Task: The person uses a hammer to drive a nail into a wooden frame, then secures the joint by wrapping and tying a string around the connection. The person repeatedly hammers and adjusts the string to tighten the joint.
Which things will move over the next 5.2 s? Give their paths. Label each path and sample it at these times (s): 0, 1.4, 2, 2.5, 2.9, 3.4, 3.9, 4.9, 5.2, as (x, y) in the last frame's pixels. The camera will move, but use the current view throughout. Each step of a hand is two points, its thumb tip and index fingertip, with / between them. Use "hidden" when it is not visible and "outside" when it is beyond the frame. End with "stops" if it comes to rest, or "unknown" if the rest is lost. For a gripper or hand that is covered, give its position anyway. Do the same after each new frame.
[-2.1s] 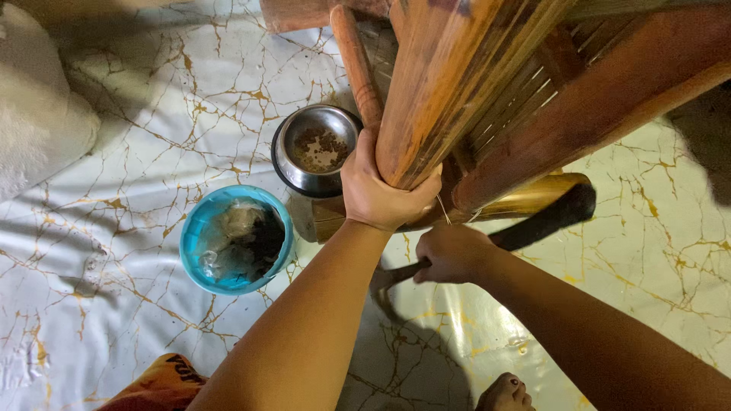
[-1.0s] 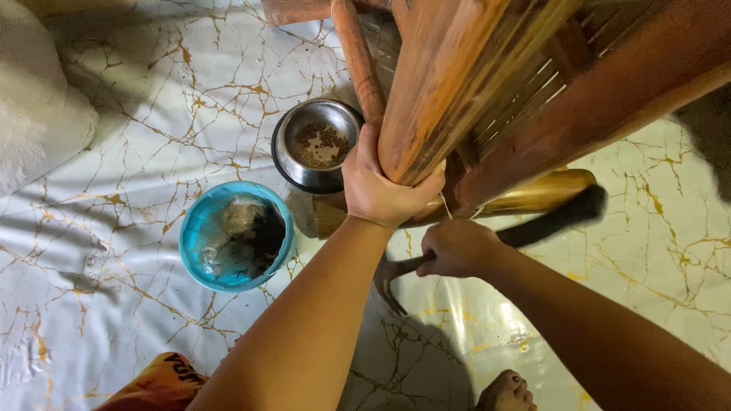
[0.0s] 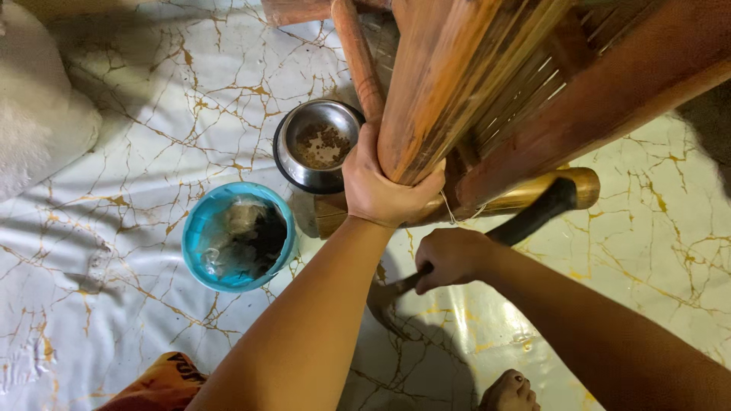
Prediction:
claw hammer with black handle: (475, 248) (483, 242) (503, 302) (440, 359) (442, 369) (478, 328) (485, 265) (475, 262) (484, 258)
right hand: (422, 294)/(434, 280) (444, 276)/(439, 270) (466, 312)/(453, 303) (415, 362)/(414, 333) (422, 364)/(410, 341) (439, 321)/(434, 302) (444, 292)/(456, 278) (437, 298)/(459, 277) (430, 290)/(453, 273)

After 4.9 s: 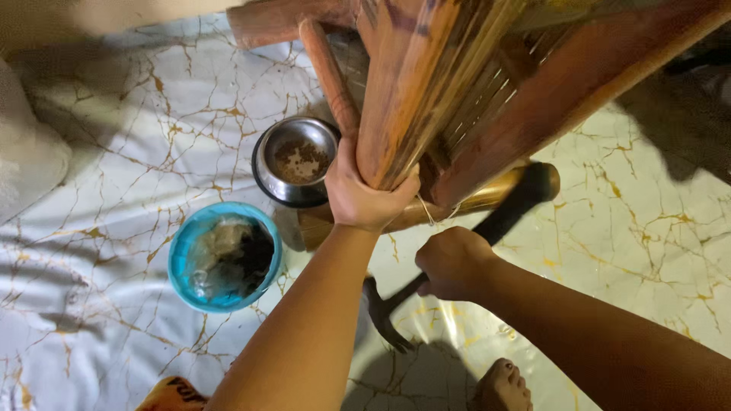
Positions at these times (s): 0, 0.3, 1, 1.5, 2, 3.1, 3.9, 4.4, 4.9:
claw hammer with black handle: (455, 256) (462, 251) (462, 276) (466, 291) (458, 277) (449, 259) (449, 260) (450, 266) (447, 293)
right hand: (423, 292)/(441, 271) (415, 285)/(435, 268) (439, 309)/(442, 291) (423, 303)/(451, 300) (428, 302)/(446, 282) (421, 285)/(435, 263) (426, 283)/(436, 261) (423, 295)/(440, 274) (407, 302)/(429, 294)

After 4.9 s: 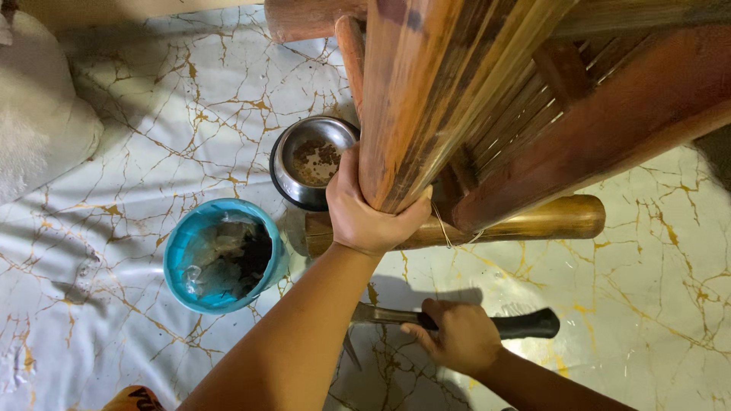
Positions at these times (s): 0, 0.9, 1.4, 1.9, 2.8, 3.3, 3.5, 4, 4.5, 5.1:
claw hammer with black handle: (450, 323) (458, 323) (448, 327) (454, 313) (454, 307) stops
right hand: (404, 327)/(431, 321) (410, 322)/(438, 323) (398, 335)/(426, 329) (409, 321)/(438, 317) (413, 313)/(436, 313) (411, 325)/(434, 312) (410, 317)/(435, 315) (418, 323)/(441, 311) stops

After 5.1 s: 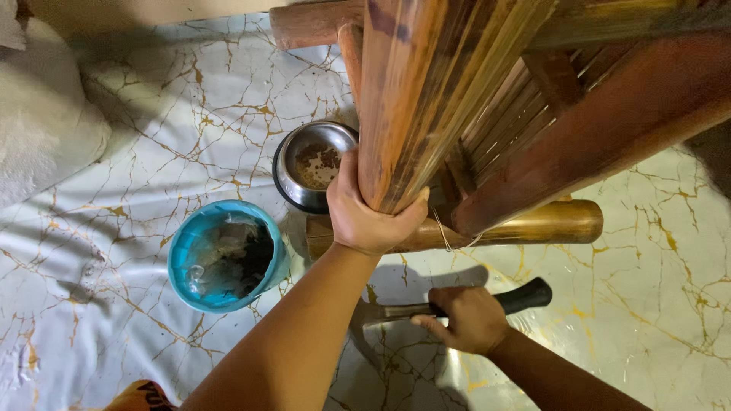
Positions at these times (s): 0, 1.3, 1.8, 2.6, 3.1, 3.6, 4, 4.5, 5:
claw hammer with black handle: (451, 307) (447, 315) (455, 302) (448, 310) (445, 325) (441, 334) (444, 333) (438, 331) (448, 314)
right hand: (416, 320)/(439, 313) (415, 328)/(435, 313) (422, 318)/(443, 305) (416, 325)/(440, 317) (392, 322)/(415, 321) (387, 326)/(411, 325) (393, 332)/(417, 329) (397, 340)/(422, 330) (404, 328)/(429, 319)

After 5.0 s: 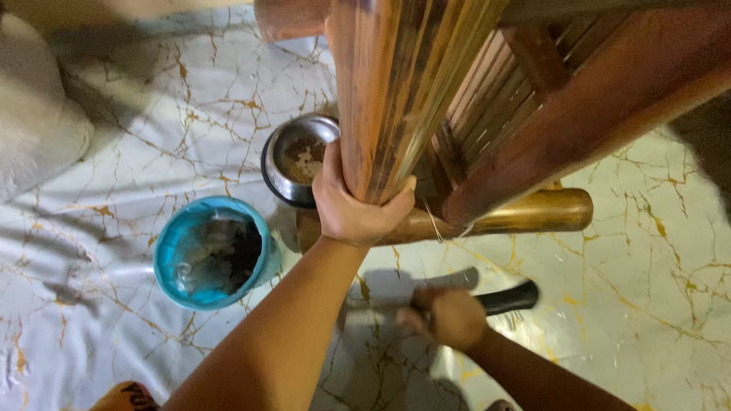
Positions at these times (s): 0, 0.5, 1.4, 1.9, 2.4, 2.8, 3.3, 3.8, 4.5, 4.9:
claw hammer with black handle: (440, 307) (442, 303) (431, 312) (427, 320) (421, 322) (441, 299) (425, 314) (435, 311) (454, 294) (452, 295)
right hand: (396, 322)/(421, 313) (400, 307)/(425, 304) (401, 331)/(421, 315) (403, 345)/(418, 320) (390, 343)/(413, 323) (401, 314)/(421, 302) (397, 333)/(416, 312) (405, 328)/(420, 308) (414, 308)/(432, 297) (407, 295)/(431, 295)

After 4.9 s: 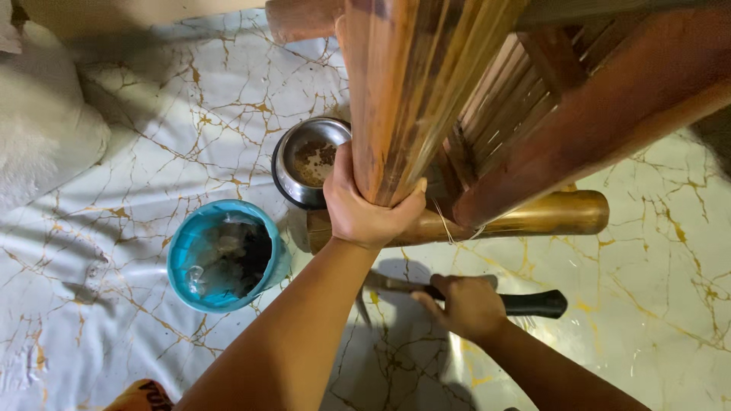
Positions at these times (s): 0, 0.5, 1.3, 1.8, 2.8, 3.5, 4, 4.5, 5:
claw hammer with black handle: (459, 297) (459, 312) (435, 333) (426, 343) stops
left hand: (419, 183)/(376, 137) (418, 181)/(375, 138) (416, 184)/(371, 133) (418, 183)/(374, 136) (412, 191)/(377, 127) (337, 224)/(332, 190) (343, 256)/(336, 211) (349, 249)/(342, 218) (347, 240)/(346, 210)
right hand: (414, 297)/(438, 296) (416, 310)/(439, 311) (395, 342)/(414, 328) (402, 339)/(402, 313) (403, 239)/(420, 207) (384, 248)/(377, 200) (365, 211)/(382, 170) (362, 214)/(380, 156) (360, 213)/(380, 159)

